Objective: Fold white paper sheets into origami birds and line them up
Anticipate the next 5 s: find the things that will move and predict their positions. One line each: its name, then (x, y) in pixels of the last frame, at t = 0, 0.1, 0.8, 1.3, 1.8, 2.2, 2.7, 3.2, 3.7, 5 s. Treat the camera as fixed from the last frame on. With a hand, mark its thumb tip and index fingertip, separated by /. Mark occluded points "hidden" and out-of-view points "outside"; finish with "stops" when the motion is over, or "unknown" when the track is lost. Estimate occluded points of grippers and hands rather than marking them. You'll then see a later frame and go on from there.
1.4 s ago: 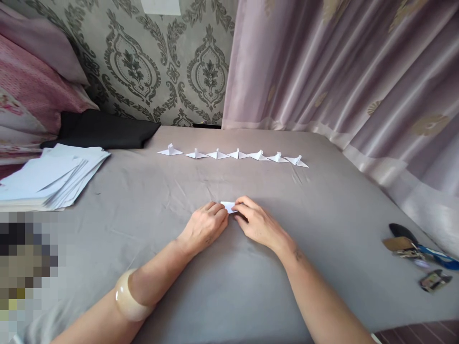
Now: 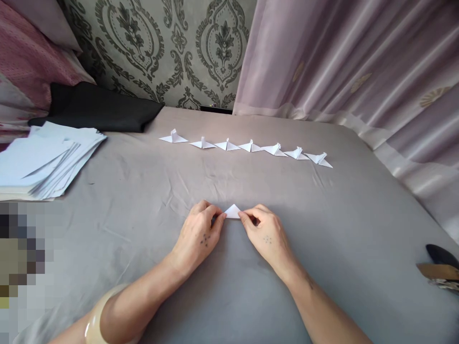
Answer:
small white origami paper: (232, 212) (233, 213) (232, 212) (232, 212) (236, 213) (230, 213) (226, 213) (228, 214) (236, 215) (246, 217)
left hand: (223, 213)/(222, 220) (223, 213)/(222, 218) (222, 213)/(221, 219) (221, 213)/(225, 212) (223, 215)/(231, 216) (222, 212)/(225, 208) (207, 214)/(219, 208) (215, 216)/(222, 213) (225, 219)/(231, 212) (238, 214)/(242, 210)
right hand: (243, 214)/(240, 220) (242, 213)/(241, 221) (241, 212)/(242, 221) (241, 213)/(248, 220) (256, 211)/(252, 211) (237, 216)/(234, 213) (221, 219)/(232, 215) (236, 224)/(232, 213) (242, 224)/(241, 207) (254, 221)/(252, 212)

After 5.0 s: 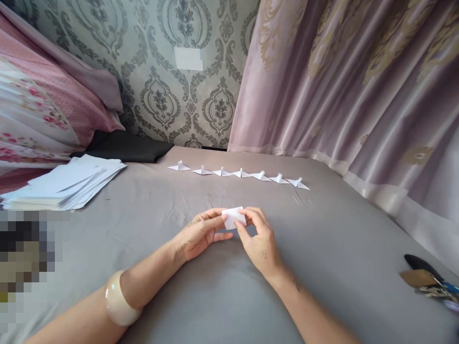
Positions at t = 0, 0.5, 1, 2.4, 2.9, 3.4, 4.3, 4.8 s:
left hand: (228, 214)/(232, 214) (224, 208)/(233, 215) (228, 216)/(231, 212) (236, 218)/(235, 213) (239, 219)/(238, 216) (241, 221)/(238, 215) (236, 215)/(241, 216) (225, 204)/(225, 210)
right hand: (241, 222)/(238, 213) (237, 219)/(236, 208) (240, 217)/(236, 206) (236, 215)/(237, 207) (237, 214)/(237, 209) (238, 213)/(237, 210) (238, 214)/(240, 215) (250, 212)/(249, 216)

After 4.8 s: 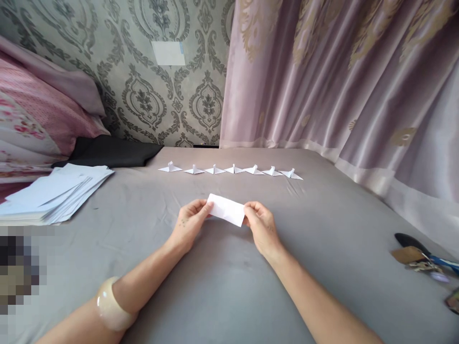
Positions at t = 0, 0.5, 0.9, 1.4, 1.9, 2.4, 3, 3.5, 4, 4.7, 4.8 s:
small white origami paper: (226, 209) (231, 207) (210, 218) (212, 220) (212, 224) (209, 220) (224, 217) (231, 215) (231, 215) (225, 221) (222, 223)
left hand: (217, 202)/(217, 208) (229, 216)/(227, 205) (209, 197)/(209, 200) (216, 201)/(216, 199) (218, 203)/(217, 198) (220, 206)/(221, 194) (219, 202)/(225, 209) (224, 210)/(229, 208) (224, 209)/(231, 208) (233, 219)/(231, 216) (233, 220)/(230, 219)
right hand: (243, 208)/(242, 211) (246, 210)/(246, 209) (224, 239)/(222, 241) (211, 227)/(216, 225) (216, 224)/(217, 225) (217, 220)/(216, 218) (227, 213)/(231, 208) (232, 208)/(234, 206) (234, 208)/(232, 206) (230, 211)/(224, 212) (220, 220)/(218, 212)

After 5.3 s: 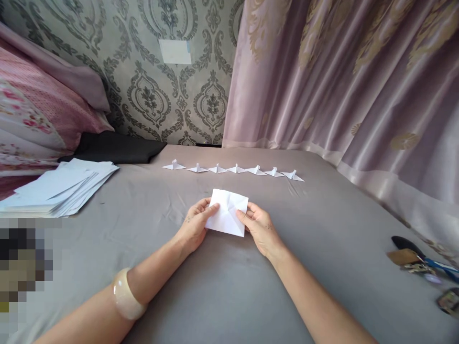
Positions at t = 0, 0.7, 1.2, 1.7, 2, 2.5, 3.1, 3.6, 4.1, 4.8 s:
small white origami paper: (227, 212) (222, 210) (224, 209) (224, 203) (224, 202) (224, 205) (224, 206) (223, 205) (221, 207) (219, 207)
left hand: (223, 203)/(220, 202) (210, 214)/(210, 197) (225, 225)/(225, 214) (231, 220)/(229, 223) (227, 220)/(229, 223) (228, 216)/(227, 221) (227, 214)/(225, 218) (223, 215)/(228, 218) (221, 229)/(227, 222) (224, 214)/(224, 223)
right hand: (237, 210)/(237, 203) (241, 216)/(231, 212) (242, 212)/(232, 206) (248, 218)/(236, 210) (242, 221)/(233, 213) (246, 224)/(238, 221) (244, 220)/(241, 223) (244, 222)/(239, 223) (244, 228)/(237, 221) (240, 219)/(238, 224)

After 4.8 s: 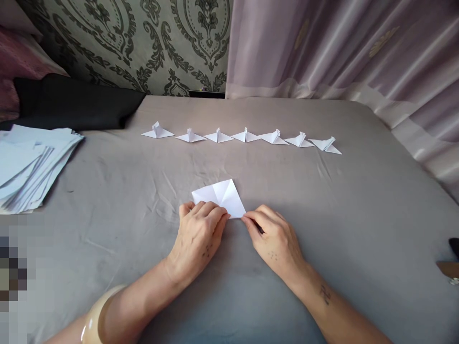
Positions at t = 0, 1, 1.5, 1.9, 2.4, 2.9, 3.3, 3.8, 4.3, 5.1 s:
small white origami paper: (219, 200) (221, 199) (223, 200) (221, 202) (218, 203) (219, 202) (236, 204) (238, 203) (234, 201) (231, 198)
left hand: (225, 214)/(225, 221) (227, 208)/(222, 215) (227, 209)/(222, 214) (227, 210)/(223, 213) (216, 207)/(220, 205) (214, 209)/(218, 202) (219, 211)/(225, 217) (209, 226)/(218, 219) (218, 225)/(217, 222) (213, 217)/(214, 221)
right hand: (248, 218)/(244, 221) (247, 215)/(246, 221) (255, 215)/(253, 215) (247, 225)/(229, 222) (233, 236)/(225, 222) (234, 233)/(226, 222) (247, 231)/(244, 213) (244, 229)/(233, 221) (231, 224)/(226, 223) (230, 209)/(233, 215)

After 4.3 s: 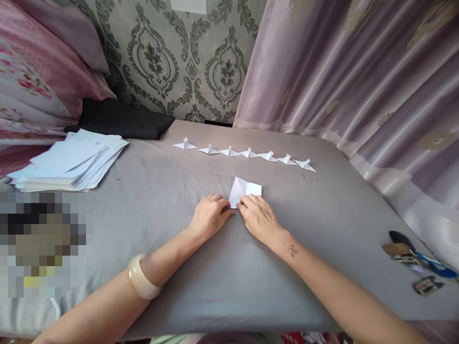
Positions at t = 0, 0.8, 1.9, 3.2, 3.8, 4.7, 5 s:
left hand: (232, 210)/(230, 210) (228, 204)/(227, 209) (223, 205)/(225, 205) (240, 214)/(241, 208) (239, 216)/(242, 207) (237, 218)/(237, 212) (234, 218)/(234, 213)
right hand: (242, 208)/(237, 210) (241, 199)/(242, 204) (239, 199)/(241, 203) (255, 201)/(249, 200) (253, 209)/(245, 202) (247, 218)/(241, 203) (245, 221)/(240, 204)

